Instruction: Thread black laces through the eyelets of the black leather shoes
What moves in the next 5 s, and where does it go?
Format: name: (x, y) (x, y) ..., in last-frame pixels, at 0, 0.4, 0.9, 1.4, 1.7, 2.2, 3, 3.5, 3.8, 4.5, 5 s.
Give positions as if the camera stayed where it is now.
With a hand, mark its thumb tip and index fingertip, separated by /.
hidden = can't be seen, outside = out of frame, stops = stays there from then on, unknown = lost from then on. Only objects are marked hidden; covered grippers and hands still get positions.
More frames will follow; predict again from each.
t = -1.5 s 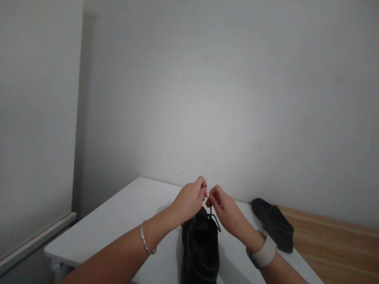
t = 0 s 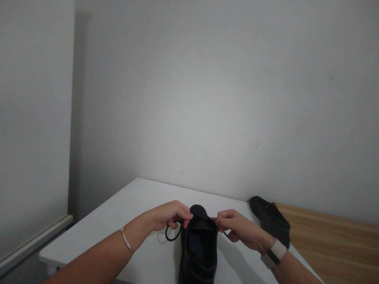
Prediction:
black shoelace: (206, 219) (214, 224) (218, 215) (239, 197) (226, 192) (220, 203) (212, 218) (209, 219) stops
left hand: (194, 220)/(186, 224) (196, 197)/(193, 204) (234, 200)/(233, 210) (238, 202)/(233, 208) (227, 195)/(225, 206) outside/(247, 273) (172, 179)/(176, 178) (185, 220)/(188, 220) (185, 222)/(188, 225) (187, 221)/(190, 225) (188, 219)/(191, 224)
right hand: (218, 225)/(225, 228) (218, 211)/(219, 212) (242, 174)/(233, 173) (207, 200)/(210, 206) (206, 207)/(211, 211) unknown

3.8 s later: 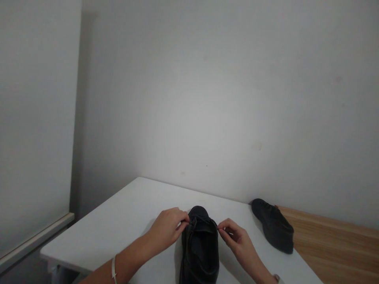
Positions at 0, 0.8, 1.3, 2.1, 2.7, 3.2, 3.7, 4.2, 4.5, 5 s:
black shoelace: (210, 221) (210, 222) (210, 222) (205, 223) (209, 208) (215, 222) (207, 220) (208, 223) (218, 225) (212, 213)
left hand: (187, 223)/(190, 226) (189, 222)/(192, 226) (190, 221)/(193, 226) (197, 227)/(201, 225) (210, 198)/(211, 203) (197, 211)/(191, 218) (198, 218)/(192, 225) (201, 222)/(191, 231) (210, 218)/(203, 230) (217, 212)/(217, 227)
right hand: (219, 229)/(218, 231) (218, 227)/(216, 230) (217, 228)/(215, 232) (217, 227)/(209, 229) (213, 205)/(210, 208) (224, 207)/(226, 213) (213, 220)/(218, 233) (219, 227)/(228, 242) (219, 221)/(223, 239) (210, 216)/(205, 213)

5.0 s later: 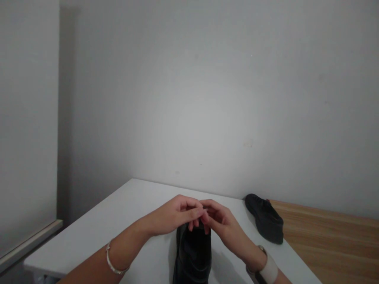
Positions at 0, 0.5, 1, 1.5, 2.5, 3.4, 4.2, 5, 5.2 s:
black shoelace: (203, 211) (205, 214) (201, 219) (199, 219) (207, 217) (202, 218) (200, 214) (200, 219) (201, 222)
left hand: (206, 209)/(208, 223) (179, 192)/(180, 186) (186, 222)/(186, 225) (184, 221)/(189, 224) (200, 198)/(200, 206) (196, 220)/(198, 225) (207, 217)/(205, 225) (195, 222)/(199, 229) (190, 232)/(195, 242)
right hand: (201, 213)/(197, 210) (227, 198)/(222, 199) (210, 226)/(210, 229) (212, 227)/(206, 224) (209, 204)/(207, 208) (212, 205)/(210, 209) (203, 200)/(198, 205) (200, 216)/(198, 221) (205, 214)/(203, 218)

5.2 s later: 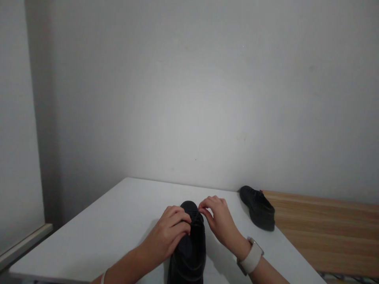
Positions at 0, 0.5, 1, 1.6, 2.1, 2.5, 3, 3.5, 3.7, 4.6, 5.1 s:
black leather shoe: (189, 247) (189, 247) (189, 247) (189, 247) (189, 247) (189, 247) (189, 247) (189, 247) (189, 247) (238, 207) (236, 206)
black shoelace: (196, 216) (199, 213) (191, 211) (198, 220) (196, 216) (197, 216) (194, 215) (194, 217) (239, 193) stops
left hand: (185, 227)/(191, 235) (198, 212)/(196, 213) (198, 214)/(196, 217) (197, 217)/(193, 218) (192, 224)/(194, 218) (192, 215)/(197, 218) (192, 216)/(192, 219) (192, 223)/(192, 228) (178, 211)/(182, 210) (168, 210)/(169, 207) (169, 208)/(170, 208)
right hand: (200, 208)/(198, 213) (203, 209)/(202, 213) (194, 215)/(193, 209) (204, 222)/(200, 225) (202, 218)/(198, 218) (194, 212)/(191, 216) (196, 214)/(194, 216) (202, 214)/(198, 215) (203, 220)/(198, 218) (241, 214)/(238, 207) (239, 206)/(235, 194)

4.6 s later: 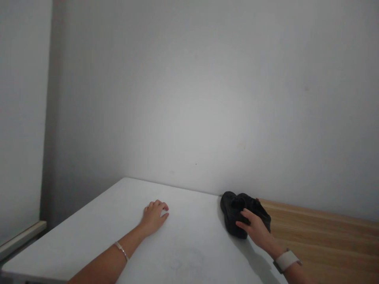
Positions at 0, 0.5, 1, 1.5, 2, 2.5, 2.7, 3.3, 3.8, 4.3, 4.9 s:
left hand: (166, 214)/(167, 211) (167, 212)/(168, 212) (174, 200)/(168, 208) (175, 203)/(169, 211) stops
right hand: (238, 221)/(236, 214) (237, 213)/(234, 201) (212, 201)/(212, 206) (213, 204)/(212, 207) (214, 203)/(213, 207) (213, 203)/(212, 208) (213, 203)/(212, 208) (213, 204)/(212, 208) stops

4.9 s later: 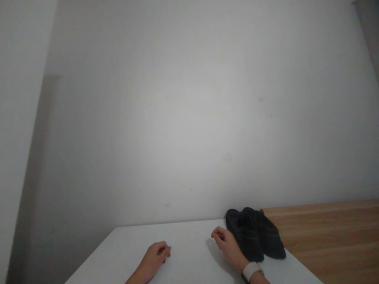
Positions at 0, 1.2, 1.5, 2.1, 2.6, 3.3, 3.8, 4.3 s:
black leather shoe: (245, 234) (240, 231) (238, 233) (195, 244) (193, 248) (195, 261) (195, 267) (194, 269)
black shoelace: (240, 216) (240, 216) (240, 216) (240, 216) (240, 216) (240, 216) (240, 216) (191, 241)
left hand: (172, 247)/(169, 258) (173, 247)/(168, 258) (173, 246)/(169, 258) (175, 237)/(175, 230) (177, 242)/(180, 236) (184, 271)/(181, 231) (178, 274)/(186, 233) (186, 253)/(189, 238)
right hand: (212, 234)/(213, 240) (237, 227)/(235, 219) (232, 223)/(229, 225) (194, 248)/(190, 251) (193, 256)/(188, 257) (202, 237)/(201, 237) (205, 235)/(199, 233) (195, 241)/(194, 235)

